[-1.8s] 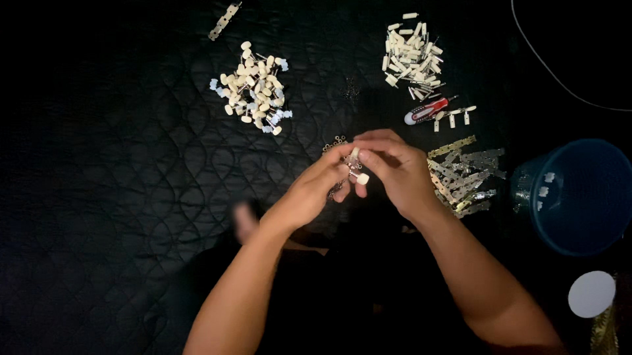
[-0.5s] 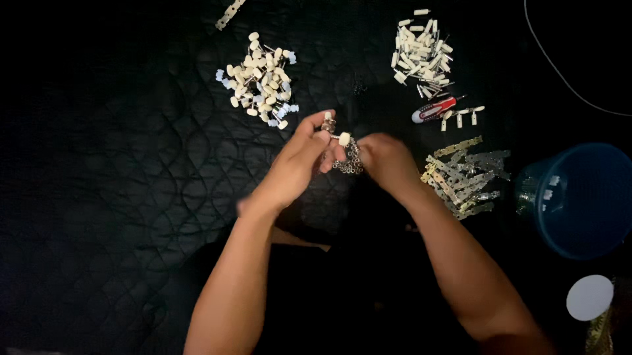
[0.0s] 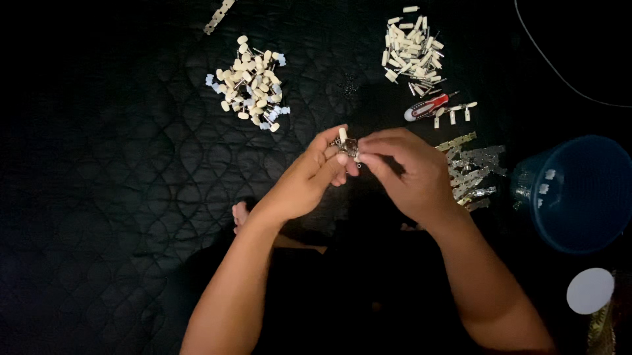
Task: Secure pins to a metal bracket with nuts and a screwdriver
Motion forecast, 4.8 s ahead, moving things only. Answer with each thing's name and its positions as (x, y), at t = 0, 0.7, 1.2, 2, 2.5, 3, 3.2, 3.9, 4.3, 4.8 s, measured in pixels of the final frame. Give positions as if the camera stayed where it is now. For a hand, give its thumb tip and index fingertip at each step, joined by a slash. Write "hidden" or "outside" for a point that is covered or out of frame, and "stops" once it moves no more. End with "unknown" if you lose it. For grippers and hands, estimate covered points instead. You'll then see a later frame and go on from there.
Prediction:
metal bracket with cream pins: (347, 149) (348, 153) (351, 156) (354, 159) (351, 158) (354, 163) (352, 167) (350, 167) (349, 164) (356, 161)
small metal nut: (357, 151) (354, 154) (355, 157) (359, 158) (355, 158) (359, 163) (356, 167) (354, 168) (352, 164) (357, 156)
left hand: (341, 157)/(345, 129) (349, 163)/(351, 136) (349, 166)/(352, 137) (355, 168)/(354, 136) (354, 169)/(354, 144) (357, 170)/(352, 139) (357, 175)/(352, 145) (352, 177)/(353, 151) (351, 173)/(354, 148) (357, 164)/(363, 153)
right hand: (362, 153)/(360, 143) (362, 164)/(356, 159) (361, 161)/(359, 154) (353, 161)/(356, 156) (356, 161)/(352, 158) (359, 165)/(360, 152) (355, 169)/(355, 151) (355, 169)/(350, 153) (354, 165)/(350, 149) (366, 156)/(353, 147)

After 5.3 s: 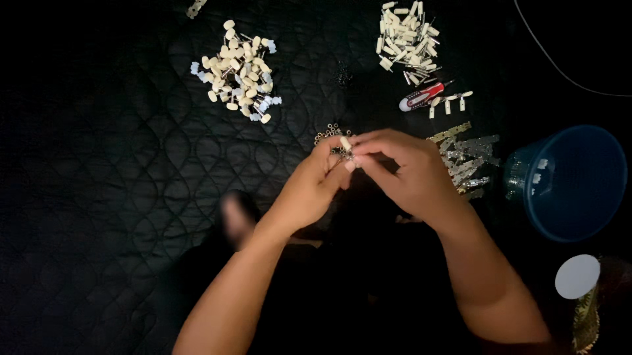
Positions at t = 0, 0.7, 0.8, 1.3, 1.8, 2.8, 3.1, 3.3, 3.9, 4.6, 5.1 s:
metal bracket with cream pins: (349, 155) (349, 164) (348, 164) (349, 160) (337, 148) (297, 113) (296, 112) (304, 116) (327, 133) (328, 150) (326, 149)
small metal nut: hidden hidden hidden hidden hidden hidden (336, 142) (341, 115) (335, 132) (332, 149) (330, 149)
left hand: (351, 165)/(354, 145) (351, 172)/(344, 137) (350, 172)/(343, 138) (350, 168)/(342, 136) (336, 153)/(336, 137) (293, 120)/(290, 105) (294, 120)/(291, 105) (300, 123)/(296, 106) (326, 143)/(323, 114) (328, 158)/(324, 126) (329, 158)/(324, 130)
right hand: (355, 156)/(352, 150) (357, 166)/(351, 156) (353, 166)/(348, 158) (354, 162)/(351, 145) (353, 150)/(351, 139) (338, 151)/(338, 147) (339, 145)/(339, 142) (342, 125)/(339, 121) (336, 136)/(337, 129) (327, 150)/(329, 141) (330, 149)/(327, 135)

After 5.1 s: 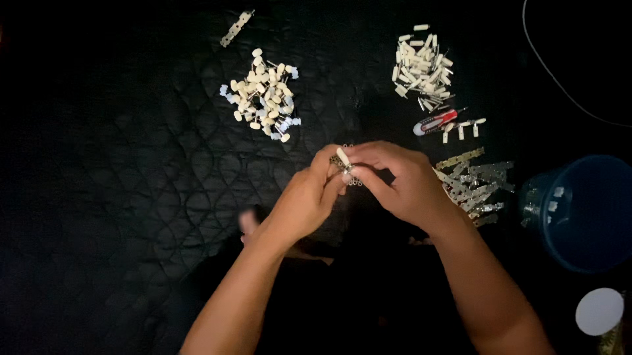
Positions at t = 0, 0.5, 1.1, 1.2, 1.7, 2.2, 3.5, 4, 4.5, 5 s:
metal bracket with cream pins: (347, 170) (355, 172) (348, 163) (349, 161) (297, 125) (299, 120) (372, 188) (371, 185) (373, 190) (376, 194)
left hand: (349, 178)/(345, 151) (356, 178)/(360, 169) (354, 169)/(356, 161) (353, 164)/(354, 158) (300, 131)/(303, 127) (300, 127)/(302, 124) (373, 195)/(376, 188) (372, 194)/(373, 188) (373, 197)/(374, 187) (374, 200)/(376, 183)
right hand: (350, 170)/(348, 156) (364, 164)/(358, 158) (352, 162)/(349, 150) (351, 161)/(350, 144) (384, 127)/(380, 119) (364, 115)/(366, 113) (384, 188)/(378, 186) (381, 193)/(376, 191) (381, 194)/(380, 193) (387, 198)/(387, 193)

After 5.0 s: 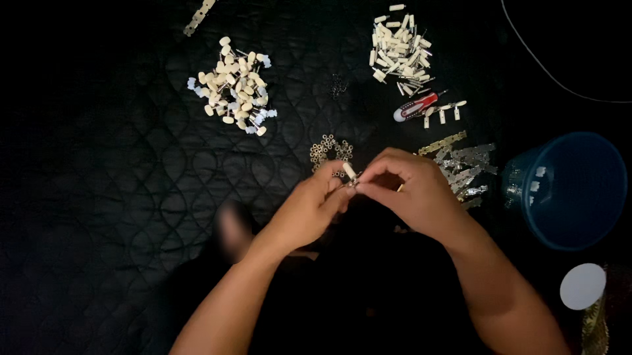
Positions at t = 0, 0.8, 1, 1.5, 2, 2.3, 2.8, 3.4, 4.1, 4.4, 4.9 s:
metal bracket with cream pins: (352, 182) (340, 165) (328, 152) (293, 126) (300, 133) (307, 134) (318, 143) (326, 149) (322, 148) (325, 155) (317, 152)
stars-and-stripes screwdriver: (418, 106) (418, 106) (418, 106) (418, 106) (414, 107) (460, 80) (397, 173) (378, 176) (370, 175) (370, 180) (367, 174)
left hand: (350, 189)/(352, 171) (341, 171)/(343, 162) (327, 158)/(329, 150) (293, 133)/(296, 127) (299, 138)/(302, 131) (306, 141)/(309, 135) (317, 150)/(318, 143) (324, 154)/(325, 146) (320, 155)/(319, 143) (323, 161)/(325, 151) (317, 158)/(315, 141)
right hand: (362, 187)/(362, 181) (348, 167)/(344, 150) (375, 139)/(376, 124) (382, 147)/(390, 126) (409, 117)/(408, 104) (460, 85)/(480, 65) (419, 187)/(446, 171) (394, 191)/(416, 173) (379, 191)/(396, 163) (374, 194)/(384, 161) (380, 197)/(383, 162)

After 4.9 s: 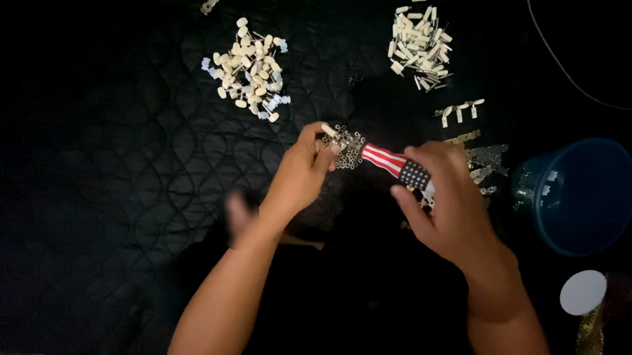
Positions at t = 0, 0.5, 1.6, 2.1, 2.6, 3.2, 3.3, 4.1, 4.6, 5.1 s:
metal bracket with cream pins: (335, 141) (329, 139) (322, 129) (326, 130) (322, 126) (325, 129) (327, 129) (325, 128) (323, 126) (327, 133)
stars-and-stripes screwdriver: (391, 165) (388, 165) (379, 162) (380, 162) (378, 164) (381, 165) (380, 166) (375, 170) (371, 167) (368, 180)
left hand: (335, 147)/(333, 130) (328, 145)/(322, 124) (321, 138)/(310, 113) (323, 138)/(313, 108) (320, 137)/(309, 106) (321, 138)/(309, 104) (324, 138)/(312, 104) (320, 138)/(308, 100) (324, 137)/(330, 108) (329, 141)/(337, 111)
right hand: (400, 189)/(405, 155) (396, 183)/(406, 161) (389, 178)/(398, 161) (405, 168)/(402, 154) (389, 181)/(398, 159) (395, 178)/(399, 163) (404, 176)/(400, 159) (399, 176)/(390, 162) (392, 178)/(385, 160) (376, 190)/(374, 172)

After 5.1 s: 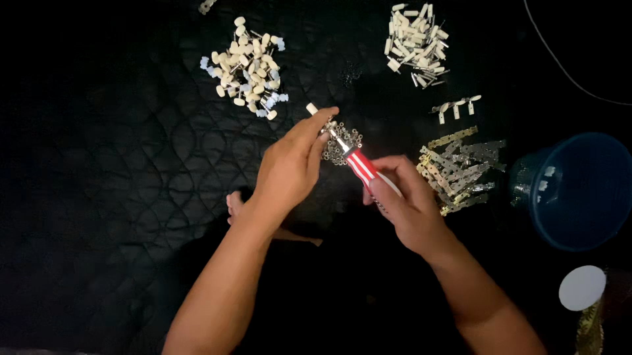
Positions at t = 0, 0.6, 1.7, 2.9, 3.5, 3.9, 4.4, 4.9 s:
metal bracket with cream pins: (325, 125) (325, 134) (330, 138) (328, 151) (341, 147) (354, 147) (363, 138) (359, 135)
stars-and-stripes screwdriver: (364, 172) (368, 176) (360, 162) (361, 176) (419, 142) (407, 145) (418, 141) (407, 135)
left hand: (327, 133)/(335, 103) (326, 144)/(336, 118) (333, 147)/(334, 125) (334, 159)/(332, 139) (335, 148)/(351, 126) (345, 154)/(363, 129) (350, 150)/(357, 138) (343, 148)/(356, 152)
right hand: (373, 182)/(372, 165) (358, 186)/(374, 163) (354, 177)/(362, 165) (353, 178)/(353, 169) (377, 155)/(393, 141) (366, 152)/(381, 146) (382, 144)/(393, 140) (377, 138)/(390, 134)

